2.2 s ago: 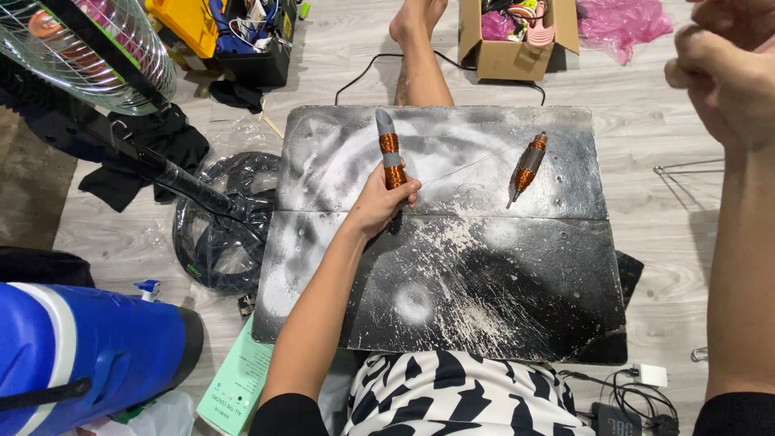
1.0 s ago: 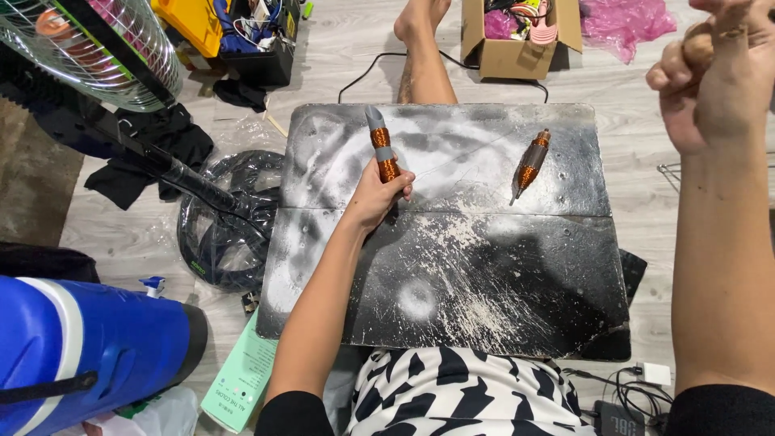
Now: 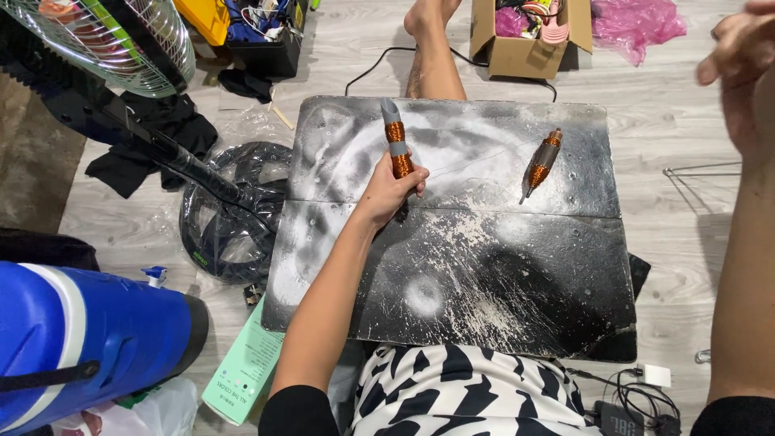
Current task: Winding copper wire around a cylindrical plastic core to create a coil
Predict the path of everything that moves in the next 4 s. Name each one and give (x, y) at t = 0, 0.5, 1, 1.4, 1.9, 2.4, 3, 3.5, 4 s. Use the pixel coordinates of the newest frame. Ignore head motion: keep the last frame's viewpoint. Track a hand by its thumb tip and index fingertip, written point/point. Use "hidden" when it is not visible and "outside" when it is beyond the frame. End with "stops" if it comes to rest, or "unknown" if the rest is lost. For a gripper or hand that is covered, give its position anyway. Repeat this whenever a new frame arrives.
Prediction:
gray plastic tube wound with copper wire: (398, 148) (384, 141) (338, 115) (341, 142) (317, 146) (323, 155) (414, 152) (441, 146) (453, 159)
left hand: (427, 174)/(414, 154) (415, 163)/(400, 140) (370, 142)/(354, 119) (363, 176)/(359, 150) (340, 180)/(335, 158) (343, 191)/(340, 159) (428, 196)/(432, 163) (446, 167)/(460, 155) (473, 188)/(479, 165)
right hand: outside/(753, 10) outside/(747, 37) (737, 170)/(724, 160) (699, 190)/(694, 188) (702, 180)/(704, 176) (692, 189)/(689, 189) (559, 208)/(566, 164) (483, 181)/(479, 182) (502, 169)/(494, 167)

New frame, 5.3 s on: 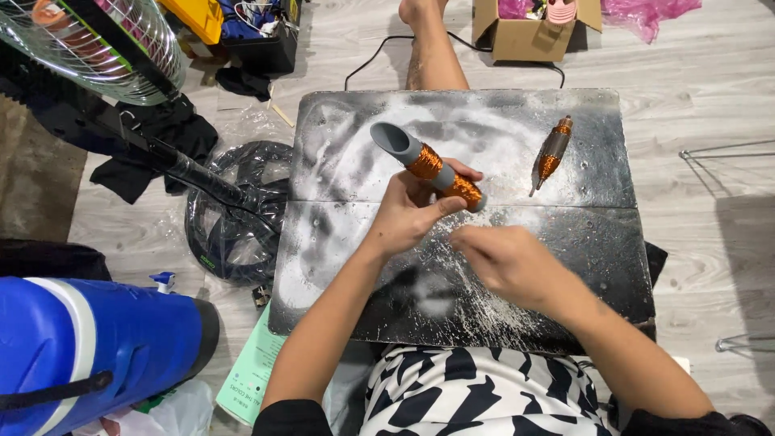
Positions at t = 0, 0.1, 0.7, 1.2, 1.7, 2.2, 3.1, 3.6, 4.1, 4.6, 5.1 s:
gray plastic tube wound with copper wire: (441, 176) (437, 182) (437, 192) (433, 188) (434, 198) (445, 188) (411, 144) (394, 140) (403, 142) (410, 146) (417, 147)
left hand: (469, 206)/(470, 173) (465, 211)/(466, 182) (467, 221)/(469, 186) (461, 219)/(464, 188) (467, 227)/(469, 197) (464, 210)/(472, 183) (440, 166)/(434, 145) (417, 160)/(411, 142) (428, 163)/(422, 142) (434, 166)/(429, 147) (437, 167)/(433, 150)
right hand: (468, 240)/(450, 247) (504, 216)/(486, 211) (465, 251)/(454, 254) (516, 205)/(491, 207) (478, 222)/(471, 234) (504, 193)/(485, 191) (515, 172)/(509, 165) (506, 164)/(497, 163) (477, 190)/(476, 179) (483, 180)/(469, 171) (491, 174)/(482, 166)

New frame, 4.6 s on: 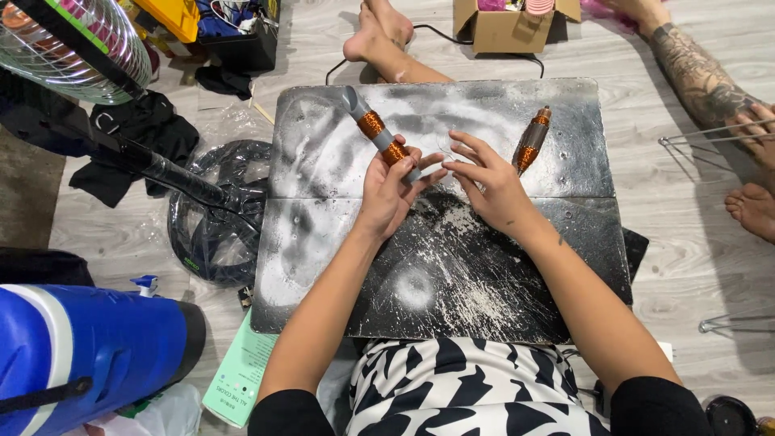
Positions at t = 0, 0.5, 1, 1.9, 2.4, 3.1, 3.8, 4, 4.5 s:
gray plastic tube wound with copper wire: (383, 139) (391, 140) (382, 134) (341, 123) (344, 123) stops
left hand: (408, 158)/(402, 139) (412, 159)/(407, 142) (407, 154)/(399, 137) (371, 136)/(356, 125) (373, 138)/(359, 124) (378, 139)/(364, 124) stops
right hand: (457, 171)/(442, 162) (465, 163)/(455, 156) (512, 125)/(506, 118) (568, 101)/(558, 96) (567, 120)/(582, 89) (574, 107)/(575, 95) (584, 106)/(579, 103) (592, 115)/(578, 105) (561, 115)/(584, 90)

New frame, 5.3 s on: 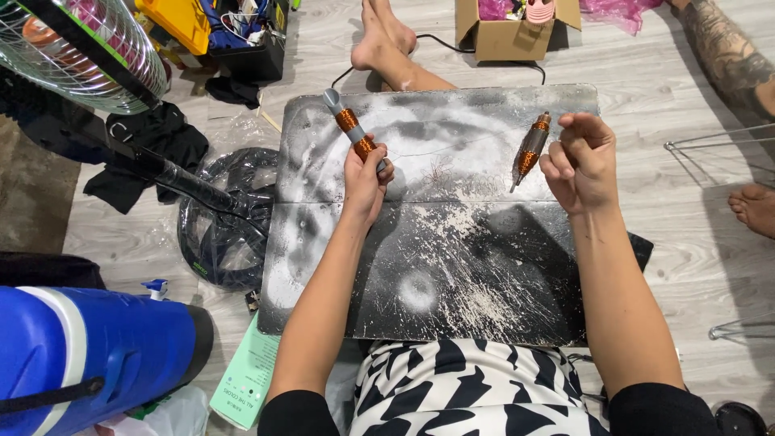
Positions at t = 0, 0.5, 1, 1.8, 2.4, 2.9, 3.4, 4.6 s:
right hand: (571, 132)/(584, 115) (563, 124)/(587, 107) (580, 107)/(587, 97) (567, 119)/(587, 123) (581, 118)/(589, 95) (592, 107)/(597, 106) (574, 130)/(591, 98) (574, 120)/(588, 100)

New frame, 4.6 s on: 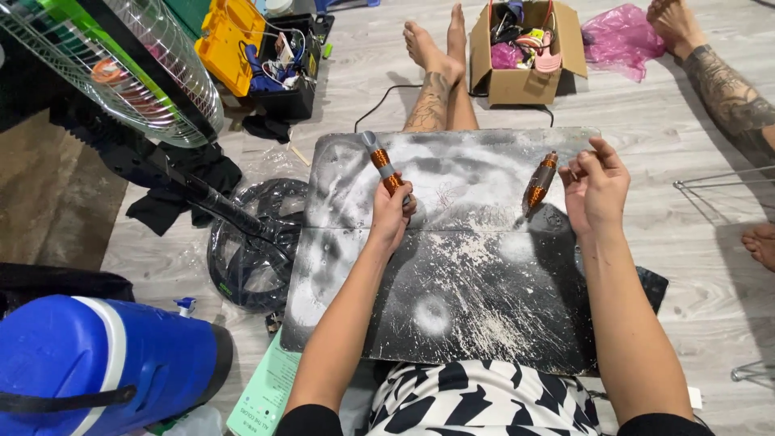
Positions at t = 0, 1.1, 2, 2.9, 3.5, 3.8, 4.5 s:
gray plastic tube wound with copper wire: (386, 171) (384, 167) (380, 167) (375, 155) (340, 150) (344, 156) (451, 169)
left hand: (411, 186)/(399, 174) (409, 183)/(398, 172) (405, 183)/(393, 171) (394, 182)/(394, 162) (360, 179)/(357, 156) (362, 186)/(362, 167) (470, 204)/(469, 179)
right hand: (582, 154)/(594, 137) (595, 148)/(609, 129) (568, 149)/(569, 137) (627, 224)/(629, 216) (659, 195)/(654, 191) (645, 204)/(649, 203) (480, 210)/(480, 203)

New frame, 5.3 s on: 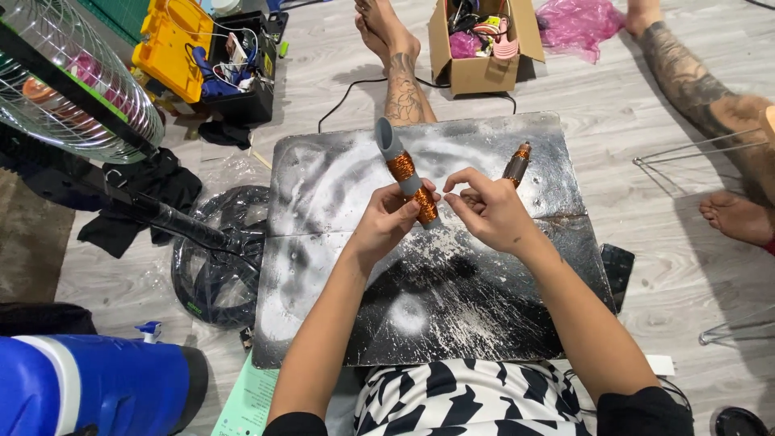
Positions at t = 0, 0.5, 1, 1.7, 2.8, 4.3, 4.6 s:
gray plastic tube wound with copper wire: (409, 183) (409, 167) (403, 170) (415, 179) (418, 182) (406, 183) (398, 186)
left hand: (420, 198)/(431, 186) (415, 179)/(428, 173) (409, 186)/(426, 168) (424, 204)/(429, 185) (425, 215)/(429, 189) (426, 207)/(427, 181) (423, 208)/(423, 184)
right hand: (450, 195)/(446, 194) (459, 186)/(446, 185) (457, 190)/(447, 191) (445, 206)/(435, 194) (438, 207)/(438, 203) (441, 200)/(436, 198) (443, 195)/(430, 194)

